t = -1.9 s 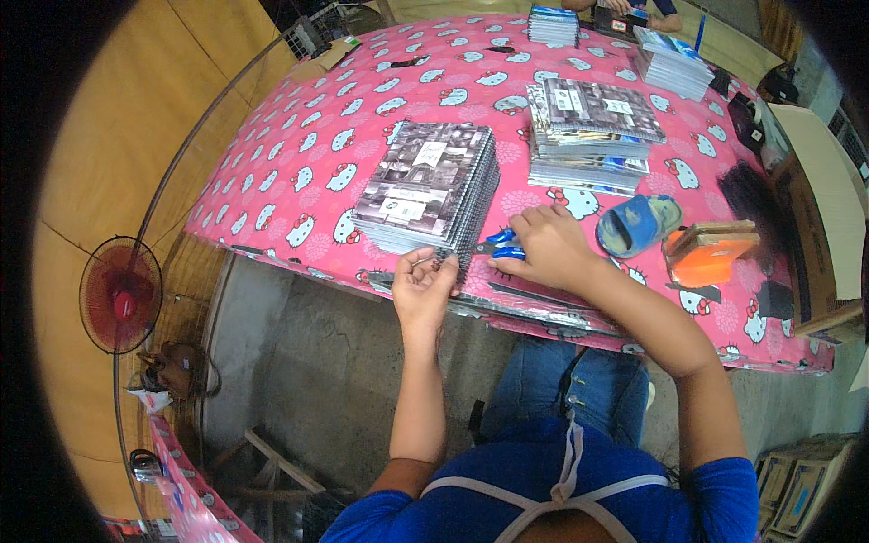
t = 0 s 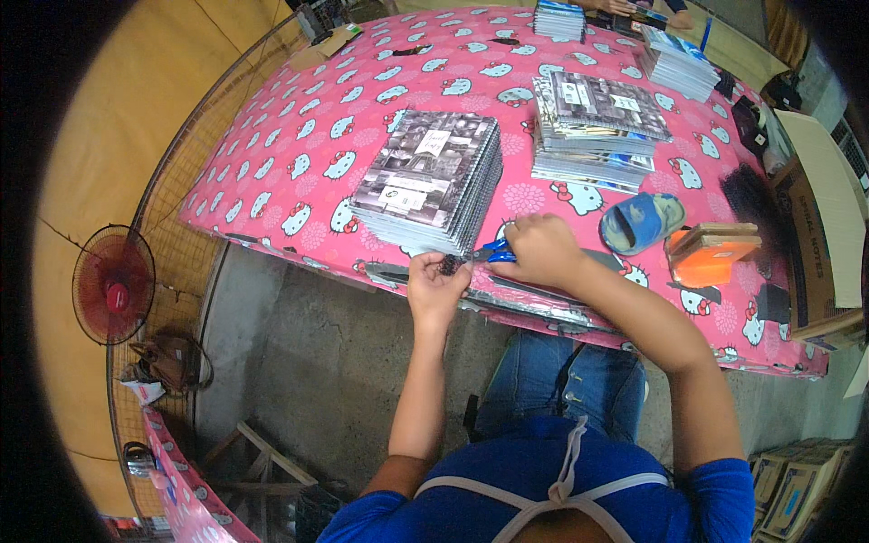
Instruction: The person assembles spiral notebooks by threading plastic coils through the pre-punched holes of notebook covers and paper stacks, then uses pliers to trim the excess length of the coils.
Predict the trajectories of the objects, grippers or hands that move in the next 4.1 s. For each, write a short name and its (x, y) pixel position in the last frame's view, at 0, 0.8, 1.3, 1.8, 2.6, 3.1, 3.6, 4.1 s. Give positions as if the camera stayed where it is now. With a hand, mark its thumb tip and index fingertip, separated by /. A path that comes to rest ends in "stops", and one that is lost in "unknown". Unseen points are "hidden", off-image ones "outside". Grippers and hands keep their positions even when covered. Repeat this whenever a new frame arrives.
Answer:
blue-handled pliers: (497, 251) (504, 253) (515, 252) (506, 237) (499, 251) (499, 247) stops
bunch of black coil offcuts: (447, 266) (447, 271) (427, 271) (367, 229) hidden hidden hidden hidden
left hand: (465, 263)/(442, 255) (466, 269)/(441, 262) (431, 272)/(424, 264) (349, 197)/(363, 209) (480, 194)/(450, 174) (475, 194)/(447, 179) stops
right hand: (495, 267)/(517, 240) (505, 268)/(523, 241) (510, 271)/(528, 245) (502, 254)/(506, 223) (483, 228)/(490, 257) (485, 240)/(492, 247) (488, 251)/(494, 235) (495, 259)/(496, 227)

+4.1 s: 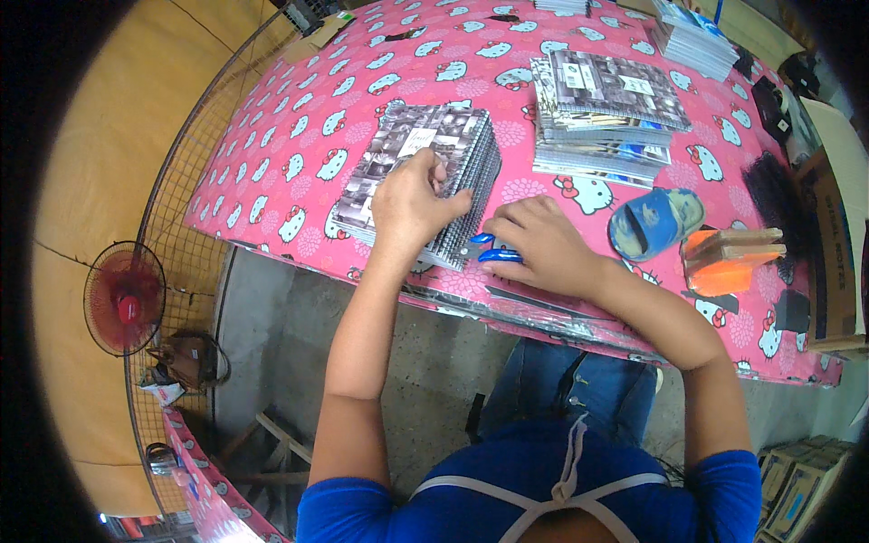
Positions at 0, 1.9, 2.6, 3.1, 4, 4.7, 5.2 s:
blue-handled pliers: (493, 248) (498, 252) (496, 257) (510, 271) (505, 258) (497, 260) (495, 263)
right hand: (490, 269)/(491, 234) (489, 269)/(500, 252) (497, 278)/(500, 241) (484, 264)/(512, 268) (507, 278)/(509, 242) (500, 278)/(501, 245) (497, 280)/(500, 248)

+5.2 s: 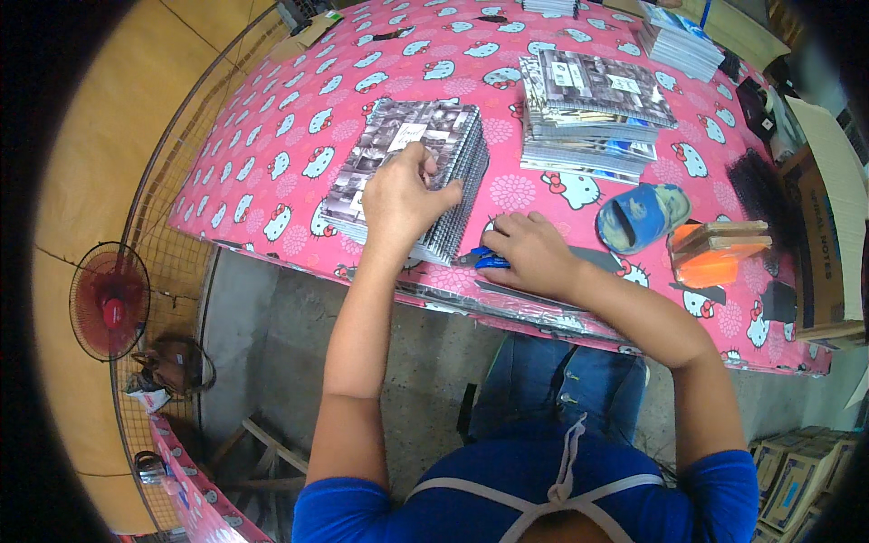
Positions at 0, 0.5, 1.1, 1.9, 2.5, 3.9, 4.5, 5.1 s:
blue-handled pliers: (485, 258) (489, 257) (484, 256) (503, 263) (529, 239) (489, 181) (509, 206) (477, 207)
left hand: (456, 189)/(425, 177) (456, 189)/(425, 176) (457, 186)/(426, 175) (365, 163)/(354, 148) (375, 256)/(376, 244) (337, 232)/(340, 224) (437, 294)/(436, 254) (446, 227)/(425, 218)
right hand: (487, 275)/(489, 243) (489, 275)/(496, 243) (491, 273)/(492, 243) (472, 256)/(504, 264) (517, 251)/(525, 245) (478, 158)/(468, 164) (497, 220)/(510, 198) (475, 228)/(477, 184)

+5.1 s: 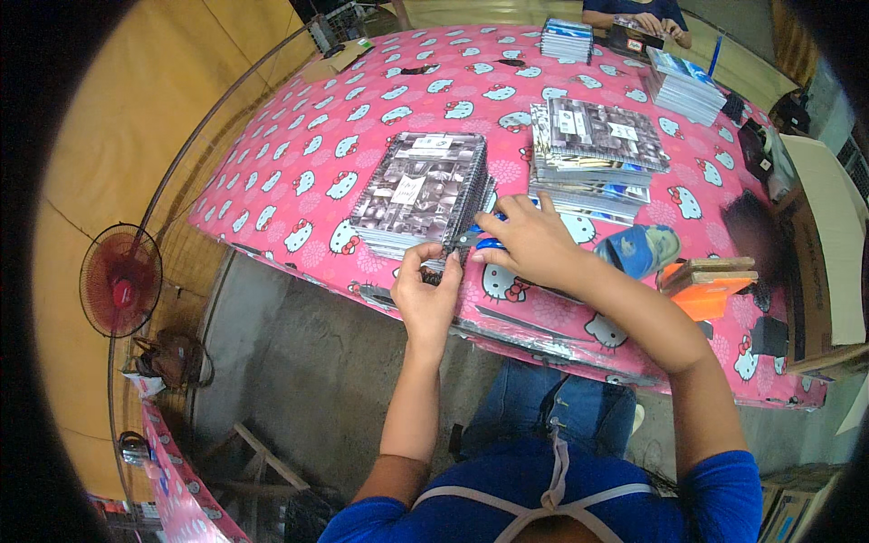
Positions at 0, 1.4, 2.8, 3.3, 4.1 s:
blue-handled pliers: (482, 239) (488, 248) (501, 258) (491, 262) (488, 264)
left hand: (454, 255)/(436, 246) (452, 258)/(432, 252) (457, 271)/(430, 263) stops
right hand: (479, 258)/(484, 219) (484, 269)/(513, 243) (493, 275)/(523, 256) (487, 278)/(515, 258) (488, 280)/(508, 252)

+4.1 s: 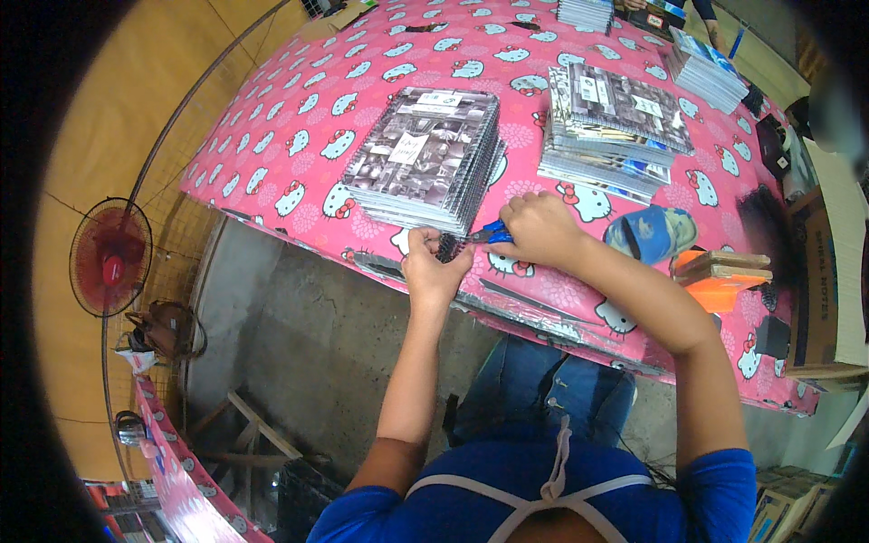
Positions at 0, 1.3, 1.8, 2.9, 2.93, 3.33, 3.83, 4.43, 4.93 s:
blue-handled pliers: (494, 233) (532, 237) (511, 220) (505, 214) (509, 215) (505, 233) (485, 223) (486, 227) (500, 225)
bunch of black coil offcuts: (447, 247) hidden (318, 189) stops
left hand: (462, 245)/(432, 235) (330, 176)/(314, 174) (477, 136)/(459, 84) (478, 175)/(495, 138) (477, 175)/(495, 138) (476, 188)/(499, 143) (472, 189)/(491, 160) (496, 186)/(478, 179) (491, 190)/(474, 181)
right hand: (493, 251)/(516, 222) (527, 257)/(534, 213) (509, 239)/(509, 200) (503, 233)/(495, 213) (505, 234)/(498, 208) (493, 226)/(501, 238) (491, 225)/(505, 229) (492, 227)/(502, 231) (496, 240)/(500, 222)

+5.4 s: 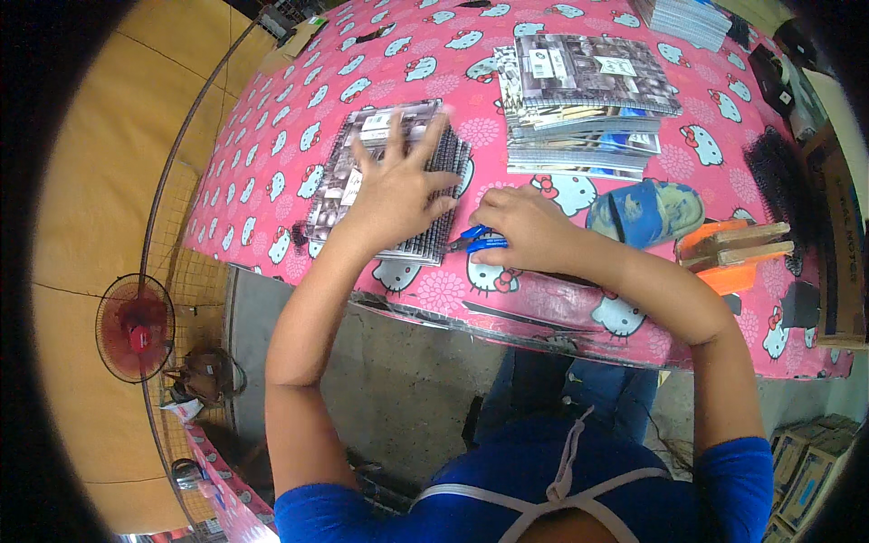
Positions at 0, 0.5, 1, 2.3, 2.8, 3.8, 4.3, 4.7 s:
blue-handled pliers: (478, 240) (454, 251) (476, 247) (454, 255) (472, 254) (487, 259) (555, 228) (555, 228)
left hand: (454, 205)/(447, 191) (448, 223)/(437, 215) (442, 224)/(429, 218) (444, 227)/(431, 217) (439, 225)/(432, 219) (459, 214)/(449, 201) (288, 205)/(349, 200) (326, 202)/(363, 192)
right hand: (479, 264)/(477, 232) (465, 252)/(480, 249) (480, 268)/(476, 232) (467, 259)/(486, 251) (475, 268)/(476, 236) (458, 259)/(489, 250) (472, 187)/(473, 210) (433, 150)/(408, 194)

